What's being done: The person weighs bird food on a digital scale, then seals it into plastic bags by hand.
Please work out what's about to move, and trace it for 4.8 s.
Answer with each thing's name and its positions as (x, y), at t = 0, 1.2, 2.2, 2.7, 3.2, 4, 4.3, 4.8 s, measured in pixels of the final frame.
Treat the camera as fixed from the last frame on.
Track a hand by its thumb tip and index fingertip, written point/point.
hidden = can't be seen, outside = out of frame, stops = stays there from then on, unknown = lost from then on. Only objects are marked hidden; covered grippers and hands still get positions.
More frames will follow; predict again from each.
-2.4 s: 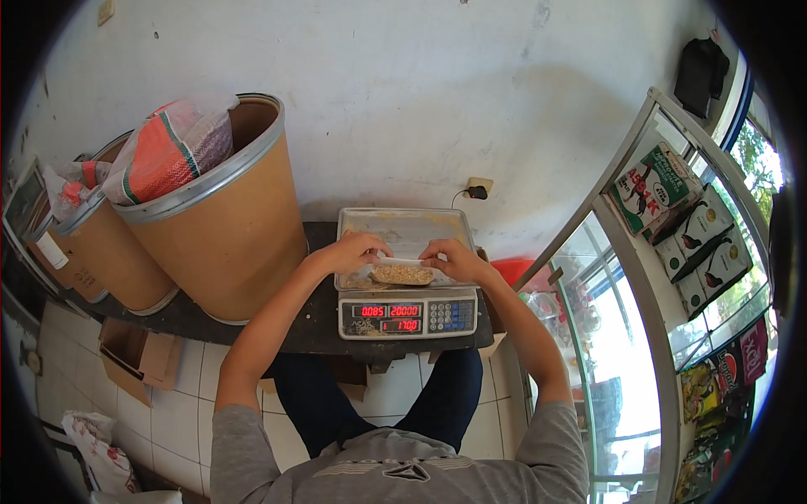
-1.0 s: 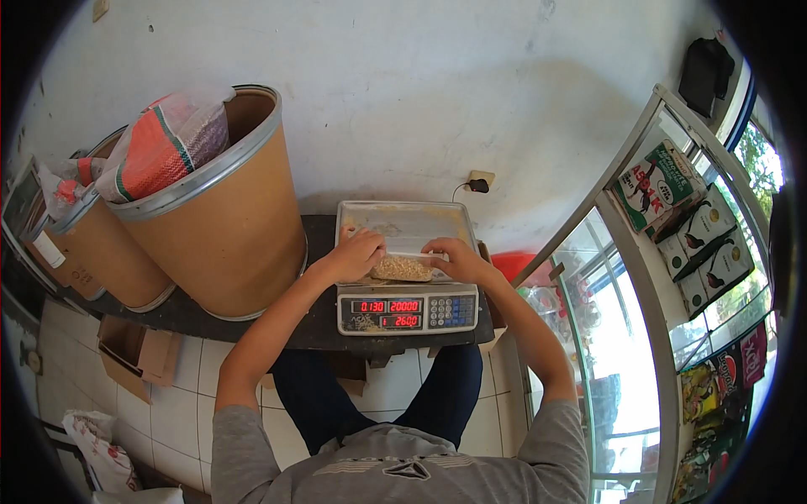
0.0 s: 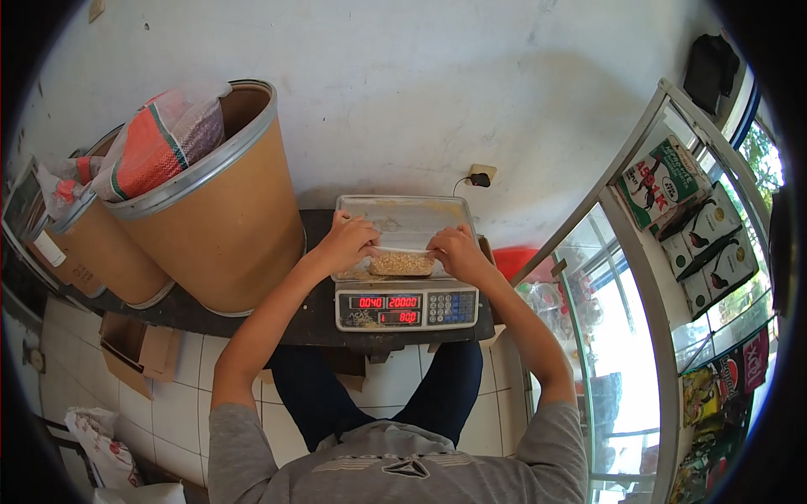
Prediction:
clear plastic bag of bird seed: (402, 262) (404, 258) (404, 257) (415, 237) (464, 232) (717, 206) hidden hidden
left hand: (375, 254)/(371, 249) (372, 239)/(374, 236) (378, 241)/(376, 243) (387, 212)/(384, 216) (426, 204)/(427, 214) (687, 132)/(687, 158) (753, 214)/(742, 245) unknown
right hand: (435, 253)/(433, 252) (437, 242)/(442, 255) (437, 254)/(437, 252) (446, 220)/(442, 227) (501, 208)/(491, 222) (739, 202)/(729, 223) unknown

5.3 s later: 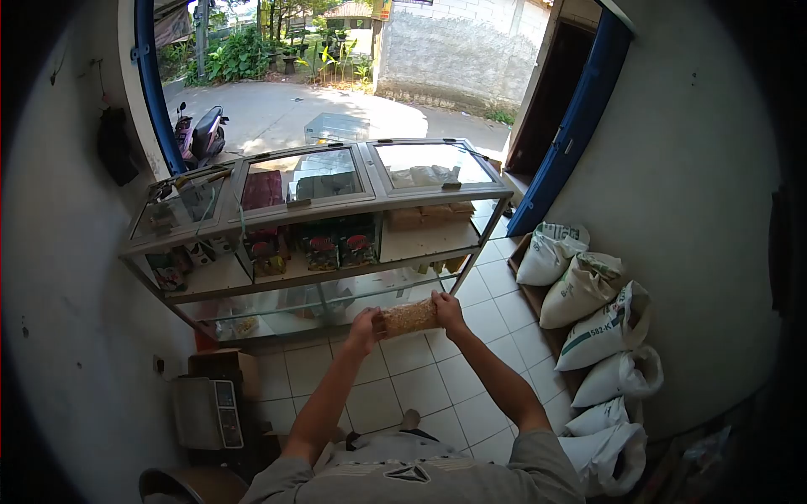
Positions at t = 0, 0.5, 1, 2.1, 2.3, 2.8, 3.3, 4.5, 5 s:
clear plastic bag of bird seed: (410, 318) (461, 311) (478, 302) (430, 239) (423, 229) (407, 208) stops
left hand: (377, 307)/(380, 312) (434, 296)/(437, 305) (456, 287)/(457, 292) (410, 231)/(411, 235) (397, 230)/(394, 232) (390, 206)/(389, 212) (385, 206)/(382, 210) (398, 212)/(381, 210) (410, 209)/(398, 203)
right hand: (433, 291)/(431, 303) (482, 293)/(476, 298) (498, 291)/(493, 294) (447, 230)/(445, 234) (438, 224)/(439, 220) (422, 201)/(424, 201) (421, 197)/(422, 197) (413, 216)/(408, 198) (406, 220)/(405, 200)

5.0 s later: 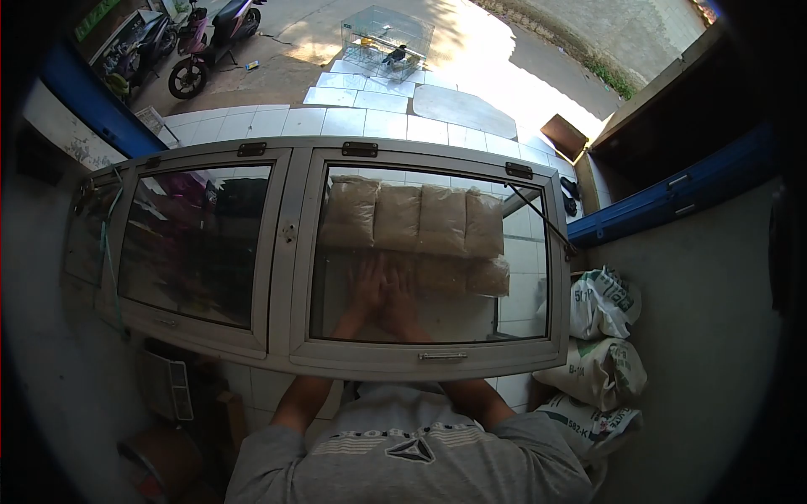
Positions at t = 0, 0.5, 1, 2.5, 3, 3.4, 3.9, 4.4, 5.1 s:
left hand: (389, 281)/(376, 255) (393, 285)/(380, 259) (394, 286)/(385, 260) (383, 294)/(381, 270) (379, 294)/(379, 268) (384, 296)/(379, 269) (374, 275)/(360, 252) (368, 256)/(349, 246) (373, 262)/(354, 250)
right hand: (372, 305)/(382, 268) (386, 301)/(394, 272) (394, 304)/(396, 275) (406, 313)/(404, 284) (390, 304)/(409, 262) (390, 290)/(414, 258) (382, 305)/(380, 274) (378, 267)/(382, 261) (380, 260)/(385, 254)

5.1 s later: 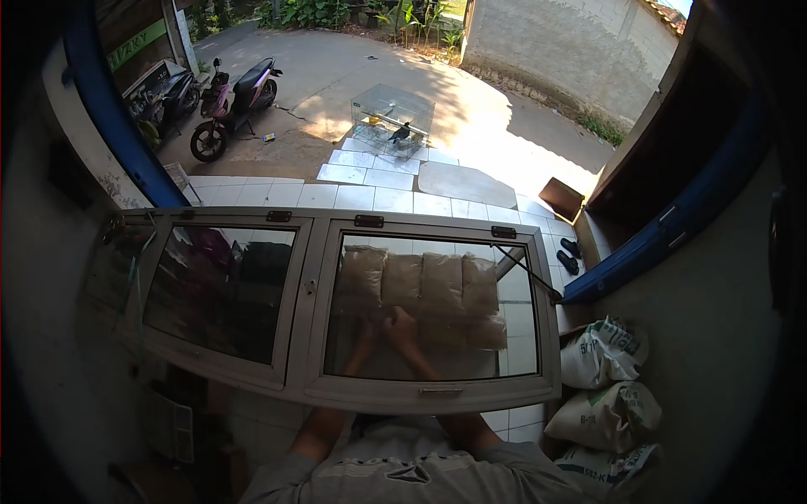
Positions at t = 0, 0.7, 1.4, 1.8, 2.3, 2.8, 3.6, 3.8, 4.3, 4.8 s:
left hand: (381, 323)/(364, 313) (383, 323)/(365, 313) (383, 328)/(364, 314) (371, 395)/(365, 381) (282, 473)/(278, 463) outside outside outside unknown
right hand: (387, 318)/(392, 313) (405, 315)/(415, 309) (410, 326)/(414, 321) (384, 399)/(382, 389) (305, 469)/(304, 461) outside outside outside outside outside

